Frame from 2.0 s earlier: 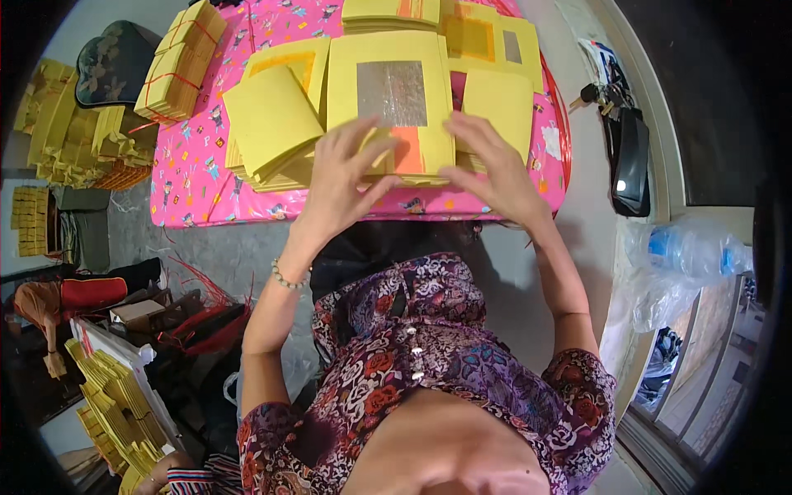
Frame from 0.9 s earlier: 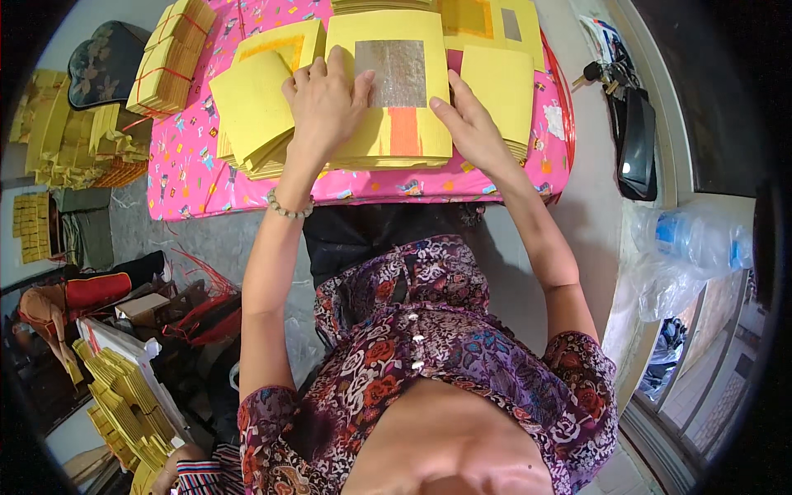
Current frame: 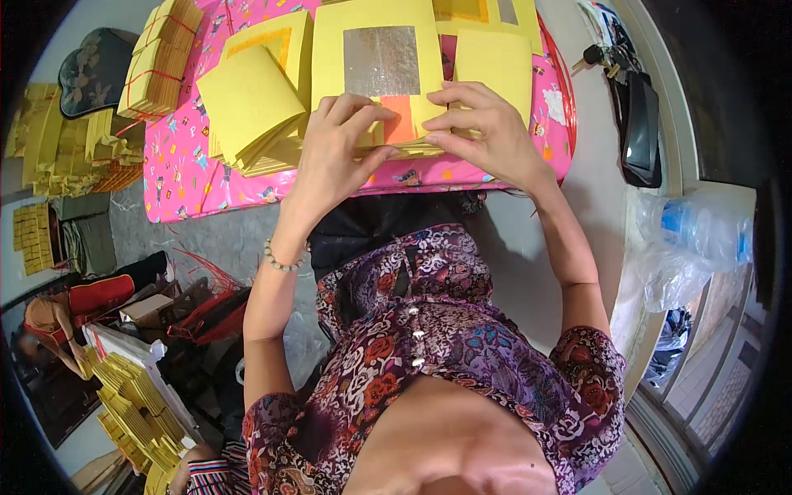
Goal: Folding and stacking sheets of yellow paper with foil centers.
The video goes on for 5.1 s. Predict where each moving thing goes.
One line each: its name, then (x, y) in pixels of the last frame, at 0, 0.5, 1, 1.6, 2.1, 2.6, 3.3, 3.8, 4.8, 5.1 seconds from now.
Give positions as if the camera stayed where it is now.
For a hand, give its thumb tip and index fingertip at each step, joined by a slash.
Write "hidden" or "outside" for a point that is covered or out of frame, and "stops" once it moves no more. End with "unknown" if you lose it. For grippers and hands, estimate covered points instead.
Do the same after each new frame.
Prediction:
yellow paper sheets with silver foil: (377, 69) (378, 69) (379, 71) (380, 70) (379, 70) (377, 71) (371, 54) (359, 55) (408, 64) (413, 53)
left hand: (389, 148)/(390, 119) (390, 147)/(389, 119) (391, 149)/(390, 119) (398, 147)/(390, 117) (396, 146)/(388, 115) (395, 145)/(388, 116) (370, 124)/(377, 91) (310, 114)/(315, 100) (393, 86)/(367, 42) (400, 44)/(387, 25)
right hand: (437, 140)/(436, 122) (434, 133)/(433, 124) (435, 134)/(435, 127) (436, 134)/(437, 118) (456, 136)/(469, 119) (446, 122)/(459, 111) (413, 107)/(413, 70) (427, 66)/(448, 24) (408, 116)/(412, 56) (417, 72)/(423, 30)

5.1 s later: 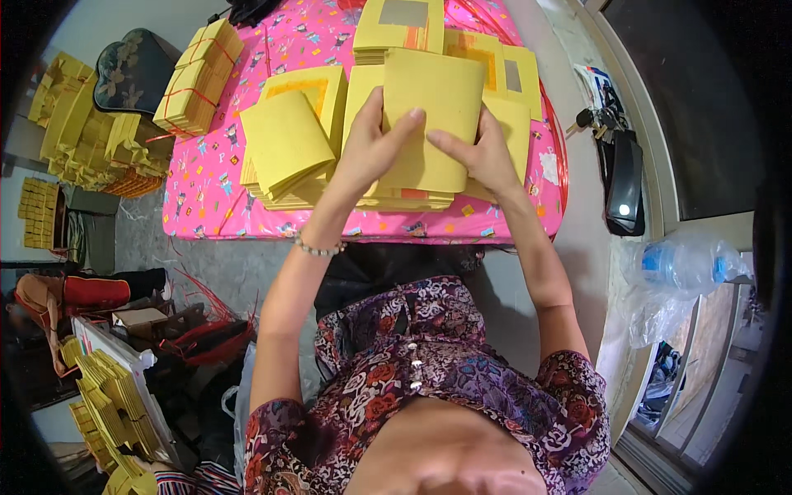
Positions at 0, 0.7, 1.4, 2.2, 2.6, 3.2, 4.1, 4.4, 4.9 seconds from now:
yellow paper sheets with silver foil: (429, 119) (436, 123) (453, 138) (461, 145) (475, 141) (501, 121) (497, 144) stops
left hand: (420, 111)/(410, 92) (420, 99)/(415, 99) (428, 136)/(427, 110) (438, 119)/(437, 108) (454, 113)/(452, 108) (475, 97)/(466, 96) (477, 128)/(462, 122) (479, 130)/(461, 118) (485, 132)/(467, 119)
right hand: (432, 136)/(439, 99) (442, 121)/(440, 108) (453, 156)/(463, 119) (492, 101)/(477, 106) (491, 130)/(479, 140) (511, 145)/(504, 154) (502, 173)/(511, 184) (508, 169)/(521, 173) (499, 144)/(518, 116)

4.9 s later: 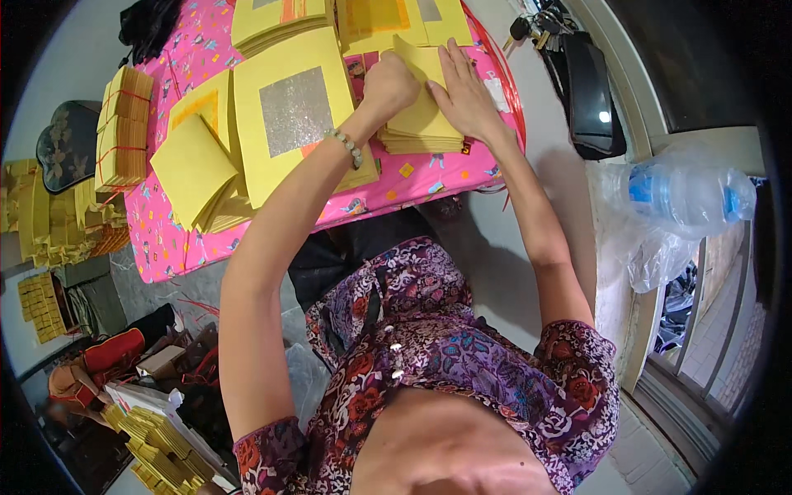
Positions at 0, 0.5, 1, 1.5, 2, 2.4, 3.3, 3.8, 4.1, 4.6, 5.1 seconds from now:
yellow paper sheets with silver foil: (297, 116) (297, 116) (297, 116) (297, 116) (305, 114) (304, 114) (294, 107) (275, 143) (278, 124) (302, 107) (323, 96)
left hand: (412, 76)/(389, 67) (406, 81)/(395, 57) (399, 66)/(395, 38) (321, 178)/(316, 141) (318, 187)/(311, 157) (319, 185)/(311, 158) (292, 168)/(299, 137) (237, 193)/(237, 171) (253, 159)/(234, 123) (271, 131)/(246, 104) (285, 94)/(293, 79)
right hand: (431, 84)/(446, 47) (429, 84)/(446, 49) (422, 78)/(441, 40) (385, 131)/(383, 91) (369, 165)/(366, 151) (362, 160)/(365, 151) (320, 153)/(318, 121) (292, 191)/(320, 55) (298, 204)/(284, 97) (302, 149)/(302, 88) (319, 94)/(320, 76)

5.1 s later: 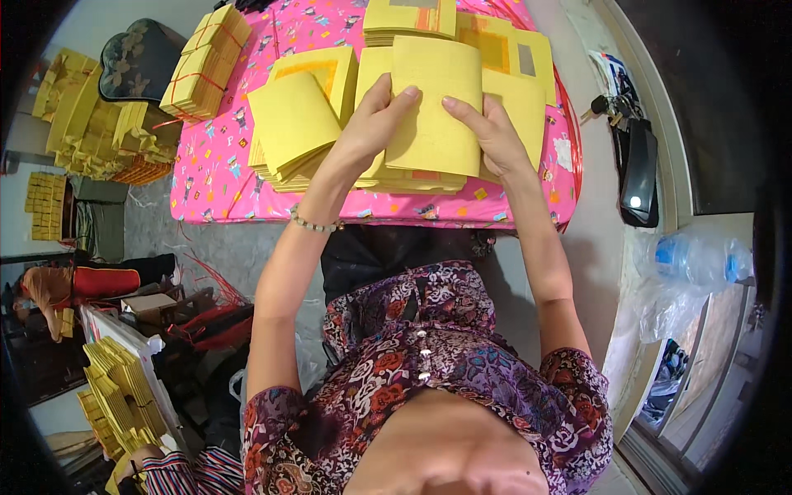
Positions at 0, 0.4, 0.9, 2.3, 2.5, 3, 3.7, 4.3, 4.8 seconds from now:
yellow paper sheets with silver foil: (434, 105) (441, 106) (455, 111) (498, 119) (502, 125) (509, 120) (515, 107) (509, 123) (504, 121)
left hand: (418, 89)/(420, 80) (425, 100)/(423, 80) (434, 121)/(425, 91) (479, 103)/(478, 87) (482, 107)/(483, 86) (489, 97)/(492, 89) (492, 86)/(482, 84) (488, 109)/(479, 107) (488, 110)/(483, 106)
right hand: (448, 101)/(443, 87) (447, 111)/(449, 87) (462, 130)/(463, 98) (523, 87)/(510, 85) (536, 86)/(521, 82) (527, 110)/(515, 114) (522, 125)/(521, 139) (514, 141)/(528, 158) (514, 144)/(536, 154)

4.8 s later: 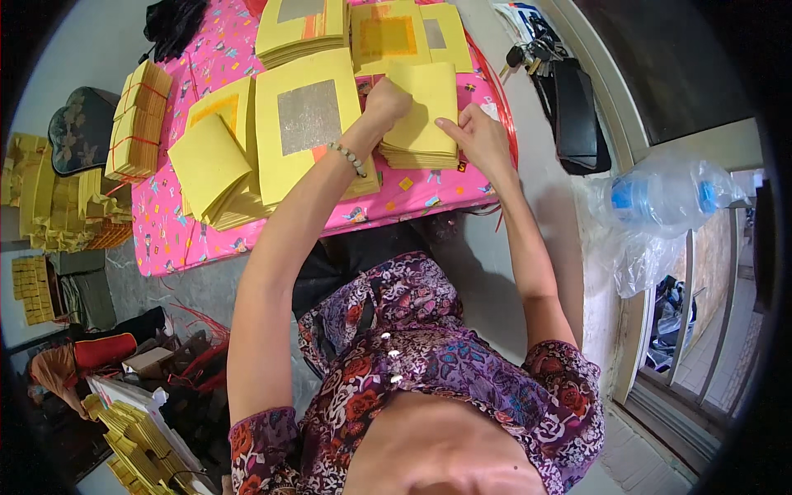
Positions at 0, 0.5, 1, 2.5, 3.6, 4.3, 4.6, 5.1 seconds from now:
loosely folded yellow paper bundle: (209, 163) (209, 163) (209, 163) (226, 158) (346, 103) (356, 97) stops
yellow paper sheets with gold foil: (226, 105) (226, 105) (226, 105) (226, 105) (226, 105) (232, 134) stops
left hand: (411, 95)/(406, 92) (412, 97)/(408, 91) (416, 99)/(406, 90) (230, 191)/(206, 192) (218, 206)/(207, 190) (226, 199)/(224, 189) stops
right hand: (442, 124)/(467, 129) (442, 101)/(459, 72) (432, 109)/(452, 76) (263, 191)/(253, 156) (378, 101)/(366, 81) (269, 183)/(275, 169) (264, 176)/(274, 168) (263, 174)/(275, 168)

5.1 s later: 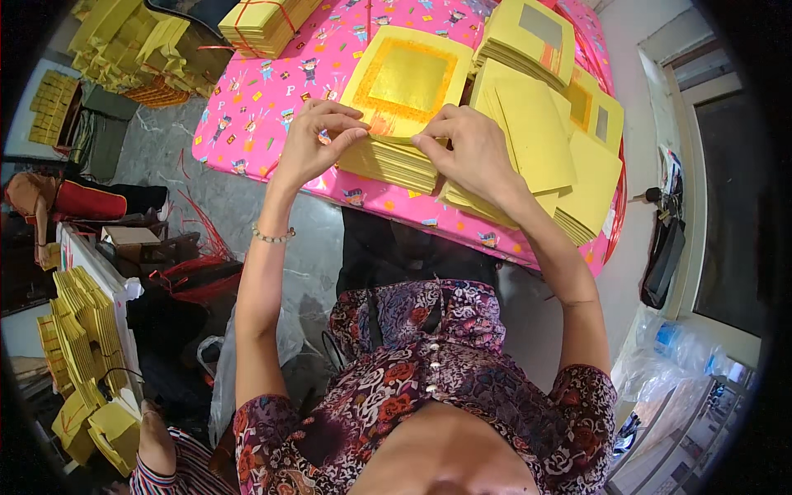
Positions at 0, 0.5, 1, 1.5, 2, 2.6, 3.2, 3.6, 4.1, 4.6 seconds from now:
yellow paper sheets with gold foil: (407, 82) (407, 80) (409, 72) (386, 81) (412, 84) (416, 92) (419, 94) (426, 91) (418, 82) (426, 91)
left hand: (364, 133)/(361, 125) (363, 132)/(359, 125) (378, 115)/(390, 93) (349, 108)/(357, 89) (386, 89)/(365, 48) (396, 81)/(402, 69) (397, 86)/(404, 83) (402, 89)/(401, 63) (396, 92)/(389, 60) (412, 79)/(413, 77)
right hand: (422, 141)/(431, 142) (421, 139)/(431, 136) (412, 124)/(429, 93) (412, 128)/(447, 53) (417, 115)/(421, 78) (430, 92)/(420, 83) (437, 85)/(420, 92) (438, 97)/(436, 78) (428, 106)/(432, 82) (444, 83)/(434, 79)

